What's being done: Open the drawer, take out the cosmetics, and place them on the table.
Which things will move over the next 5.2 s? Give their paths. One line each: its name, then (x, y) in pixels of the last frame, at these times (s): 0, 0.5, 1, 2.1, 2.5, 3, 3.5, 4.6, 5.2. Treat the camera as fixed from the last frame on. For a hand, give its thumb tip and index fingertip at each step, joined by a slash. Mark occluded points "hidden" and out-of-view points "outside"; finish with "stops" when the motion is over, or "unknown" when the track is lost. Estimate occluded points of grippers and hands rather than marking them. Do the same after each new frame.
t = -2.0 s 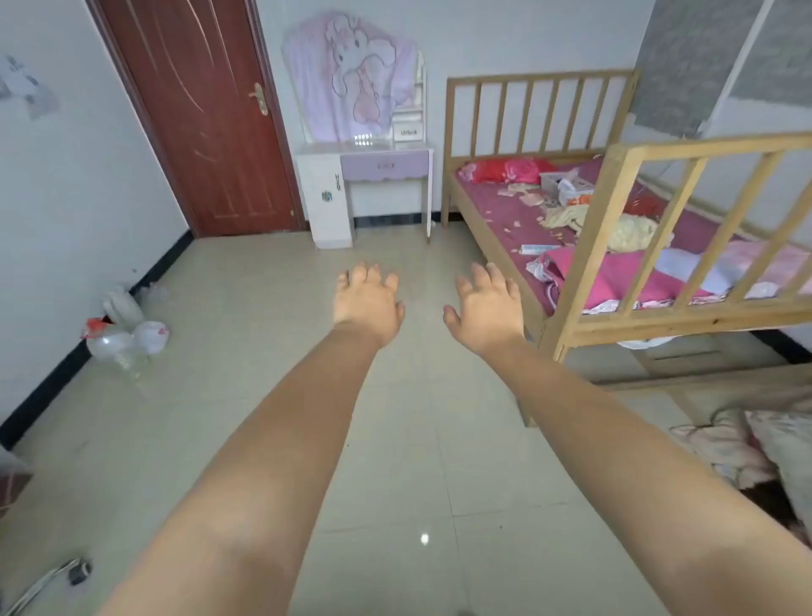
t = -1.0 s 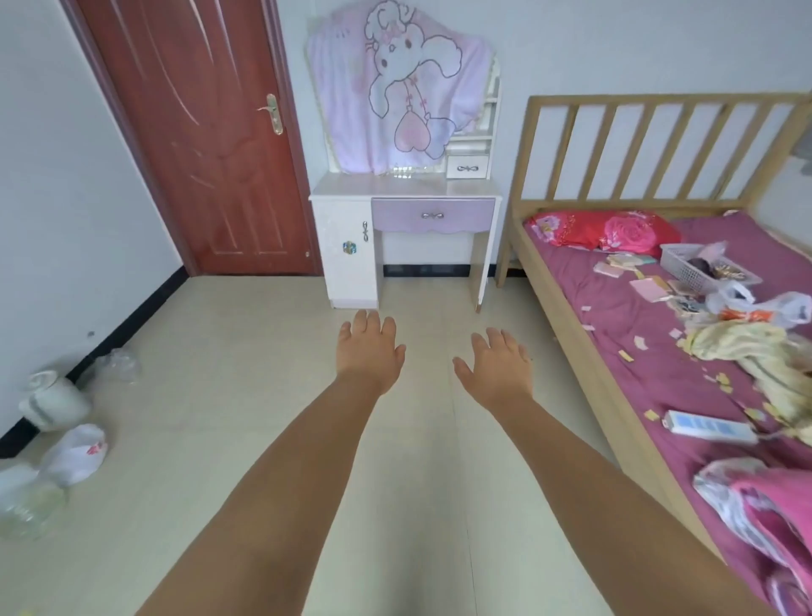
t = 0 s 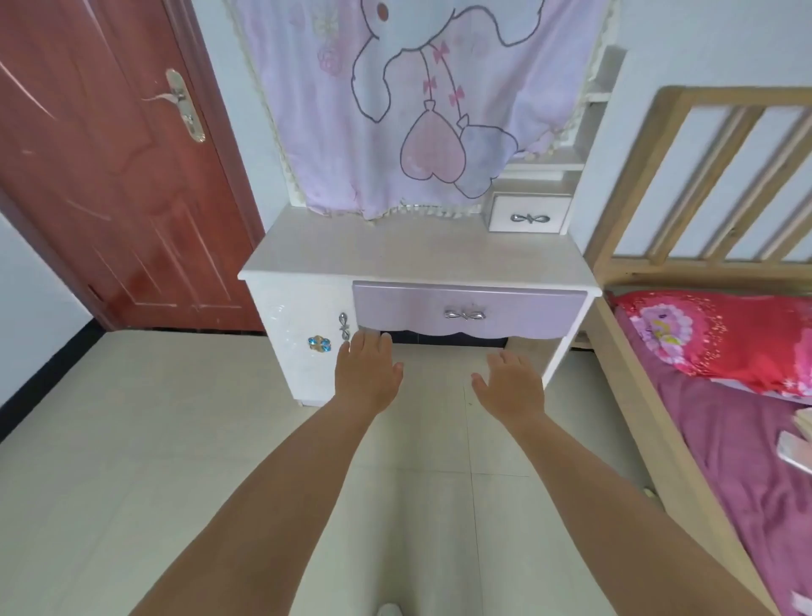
wooden drawer with lilac front: (467, 311) (467, 311) (470, 313) (474, 333) (473, 359) (478, 367) (479, 398) stops
clear pastel eyeshadow palette: hidden hidden hidden (409, 316) (409, 316) (409, 316) (407, 328) (292, 256) (271, 255)
rectangular mirrored makeup case: hidden hidden hidden (446, 330) (446, 330) (446, 330) (446, 336) (334, 251) (308, 260)
left hand: (398, 354)/(384, 329) (411, 296)/(405, 283) (404, 298)/(413, 284) (405, 329)/(412, 319) (397, 348)/(409, 346) (411, 349)/(409, 341) (408, 330)/(407, 313) (285, 251)/(284, 247) (279, 254)/(274, 255)
right hand: (477, 369)/(490, 359) (453, 345)/(460, 329) (458, 340)/(462, 330) (467, 340)/(467, 331) (473, 373)/(468, 358) (450, 368)/(463, 363) (438, 340)/(457, 328) (338, 243)/(334, 241) (298, 259)/(314, 257)

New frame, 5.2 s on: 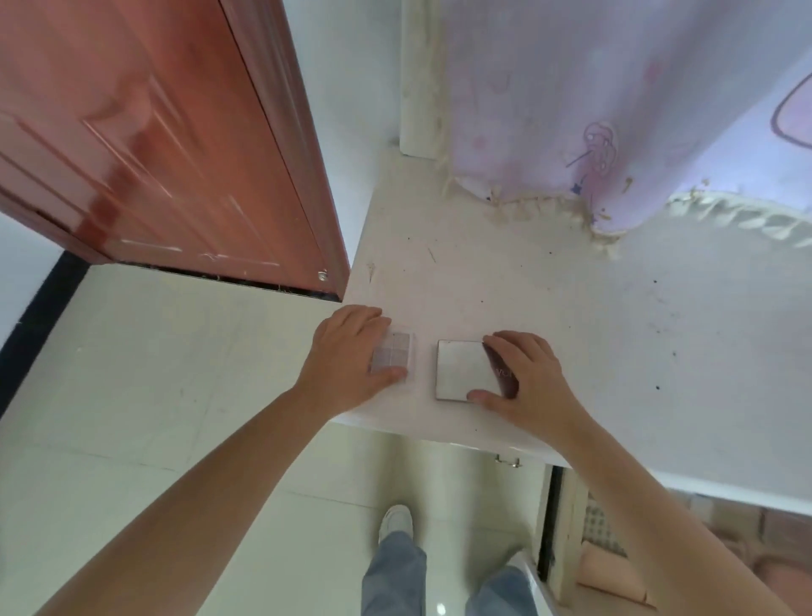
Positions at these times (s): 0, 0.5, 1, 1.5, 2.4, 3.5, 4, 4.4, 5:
clear pastel eyeshadow palette: (386, 352) (377, 372) stops
rectangular mirrored makeup case: (476, 371) (468, 380) (451, 371) stops
peach cosmetic tube: (614, 572) (614, 572) (614, 572) (632, 584) (572, 401) (543, 397) stops
small round concealer pot: (698, 588) (698, 588) (698, 588) (687, 590) (638, 409) (611, 410) stops
clear false eyelash tray: (606, 527) (606, 527) (606, 527) (606, 527) (606, 527) (631, 544) (655, 563) (748, 478) (682, 430)
tan four-pan contour palette: (717, 558) (717, 558) (717, 558) (717, 558) (717, 558) (729, 569) (755, 603) outside outside
left hand: (410, 363)/(382, 324) (383, 405)/(378, 342) (641, 575)/(637, 572) (634, 573)/(622, 552) (585, 378)/(556, 354) (641, 544)/(640, 497) (652, 538)/(640, 520) (753, 480)/(720, 492) (695, 373)/(704, 366)
right hand: (465, 391)/(482, 347) (459, 414)/(465, 358) (735, 574)/(715, 560) (699, 594)/(670, 543) (647, 400)/(640, 388) (725, 568)/(722, 518) (762, 593)/(740, 569) outside outside

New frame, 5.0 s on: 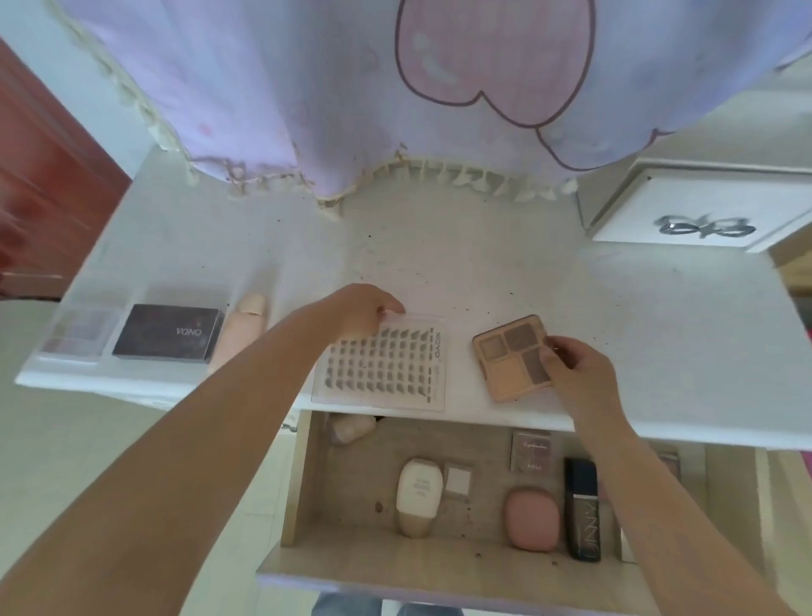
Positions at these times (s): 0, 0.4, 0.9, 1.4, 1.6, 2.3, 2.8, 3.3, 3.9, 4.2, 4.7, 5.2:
tan four-pan contour palette: (514, 358) (493, 366) stops
white oval bottle with silver cap: (419, 495) (419, 495) (419, 495) (424, 482) (423, 486) (582, 381) (572, 354) (560, 359) stops
small clear case of white eyeshadow: (458, 480) (458, 480) (458, 480) (456, 481) (458, 487) (646, 374) (620, 374) (630, 378) stops
rounded pink compact: (532, 518) (532, 518) (532, 518) (532, 518) (532, 518) (532, 518) (532, 518) (532, 518) (550, 525) (641, 476) (699, 371) (677, 369)
square UNNY foundation bottle: (582, 508) (582, 508) (582, 508) (582, 508) (582, 508) (582, 508) (582, 508) (582, 508) (591, 508) (722, 477) (760, 376) (758, 375)
left hand: (372, 306)/(401, 303) (392, 332)/(393, 330) (402, 481)/(395, 457) (434, 504)/(407, 456) (426, 502)/(413, 455) (593, 374)/(559, 327) (566, 353)/(545, 330) (568, 469)/(562, 451) (545, 520)/(533, 497) (635, 474)/(622, 433) (696, 349)/(690, 335) (677, 337)/(668, 323)
right hand: (546, 347)/(537, 335) (527, 359)/(526, 354) (517, 462)/(513, 458) (468, 485)/(467, 452) (469, 486)/(468, 464) (661, 367)/(664, 362) (647, 360)/(640, 351) (631, 472)/(626, 468) (581, 522)/(595, 491) (698, 498)/(717, 480) (751, 386)/(762, 383) (751, 378)/(758, 370)

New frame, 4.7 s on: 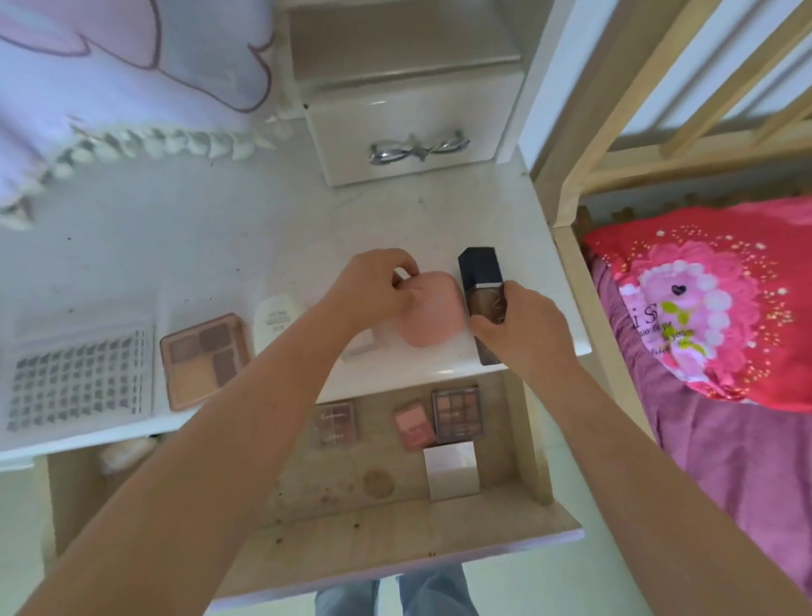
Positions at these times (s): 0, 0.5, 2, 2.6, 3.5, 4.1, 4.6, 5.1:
small mauve eyeshadow case: (334, 424) (334, 424) (376, 473) (458, 237) (494, 207) stops
small square pink blush: (414, 425) (414, 425) (460, 428) (538, 308) stops
square silver compact: (452, 470) (452, 470) (452, 470) (452, 470) (452, 470) (455, 468) (417, 494) (354, 241)
dark nine-pan eyeshadow palette: (457, 413) (457, 413) (457, 413) (457, 413) (457, 413) (457, 412) (458, 440) (432, 211)
left hand: (413, 289)/(417, 273) (402, 278)/(407, 262) (386, 489)/(362, 431) (470, 256)/(440, 212) (495, 238)/(487, 208) (444, 467)/(435, 440) (404, 484)/(404, 473) (327, 215)/(326, 207)
right hand: (475, 313)/(493, 305) (470, 305)/(495, 291) (437, 452)/(457, 405) (523, 314)/(554, 289) (567, 321)/(567, 311) (473, 420)/(455, 377) (465, 444)/(457, 420) (439, 195)/(434, 174)

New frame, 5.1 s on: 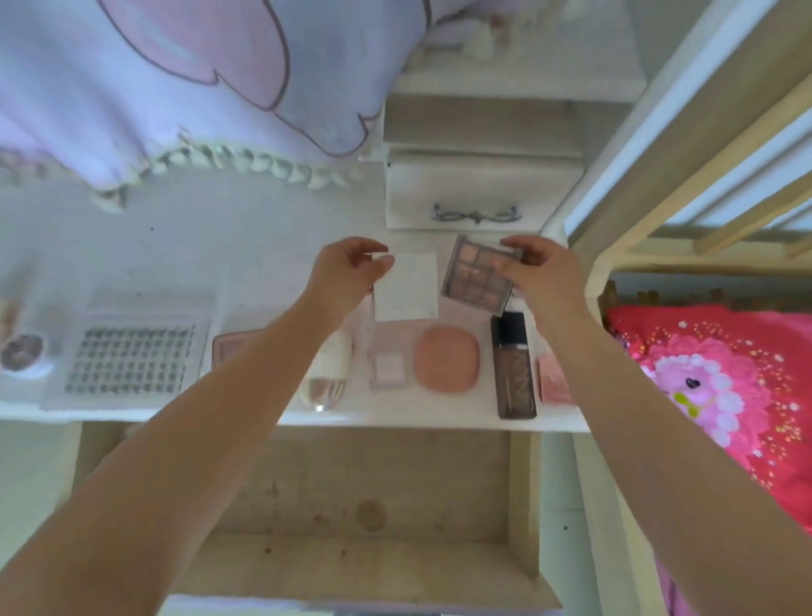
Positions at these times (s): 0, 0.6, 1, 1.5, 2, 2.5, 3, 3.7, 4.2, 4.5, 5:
wooden drawer with lilac front: (311, 521) (311, 521) (311, 521) (311, 521) (311, 521) (311, 521) (311, 521) (311, 521) (303, 502) (305, 489) (310, 436)
square silver compact: (406, 286) (405, 279) (411, 266) stops
rounded beige foundation bottle with black cap: (151, 425) (151, 425) (151, 425) (151, 425) (164, 474) (237, 357) (328, 269) (327, 260) stops
left hand: (388, 259)/(388, 251) (385, 241)/(375, 226) (199, 361)/(209, 360) (34, 541)/(47, 523) (36, 537)/(52, 528) (134, 427)/(139, 406) (187, 380)/(187, 347) outside outside/(135, 570) (152, 595)/(136, 523) (190, 483)/(161, 421)
right hand: (491, 262)/(490, 244) (483, 257)/(486, 236) (300, 327)/(316, 325) (136, 487)/(128, 435) (146, 505)/(172, 457) (236, 382)/(230, 338) (367, 300)/(329, 287) outside outside/(321, 599) (302, 578)/(364, 529) (312, 480)/(373, 430)

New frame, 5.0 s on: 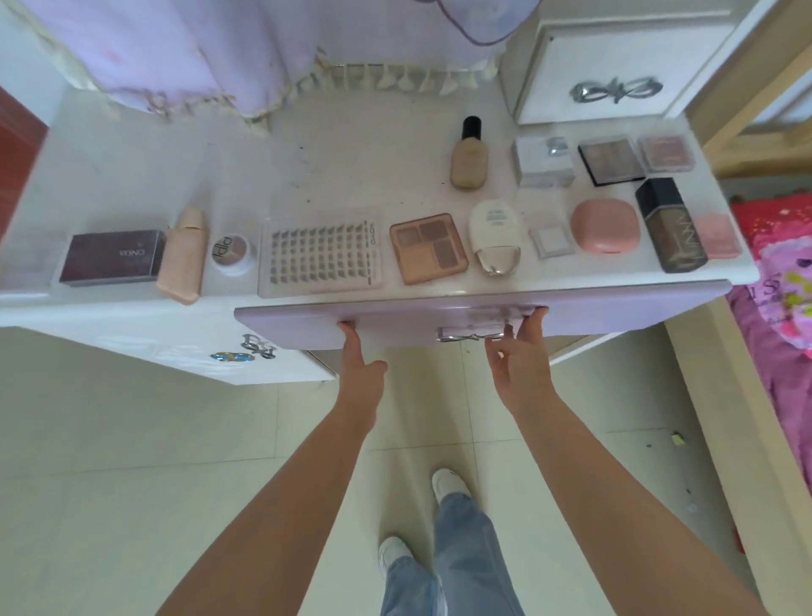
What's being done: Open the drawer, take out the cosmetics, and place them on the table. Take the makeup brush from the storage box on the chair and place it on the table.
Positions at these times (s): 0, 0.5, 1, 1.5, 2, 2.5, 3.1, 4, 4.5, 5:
left hand: (378, 365)/(341, 316) (349, 361)/(348, 339) outside unknown
right hand: (496, 346)/(539, 303) (460, 361)/(453, 331) outside unknown

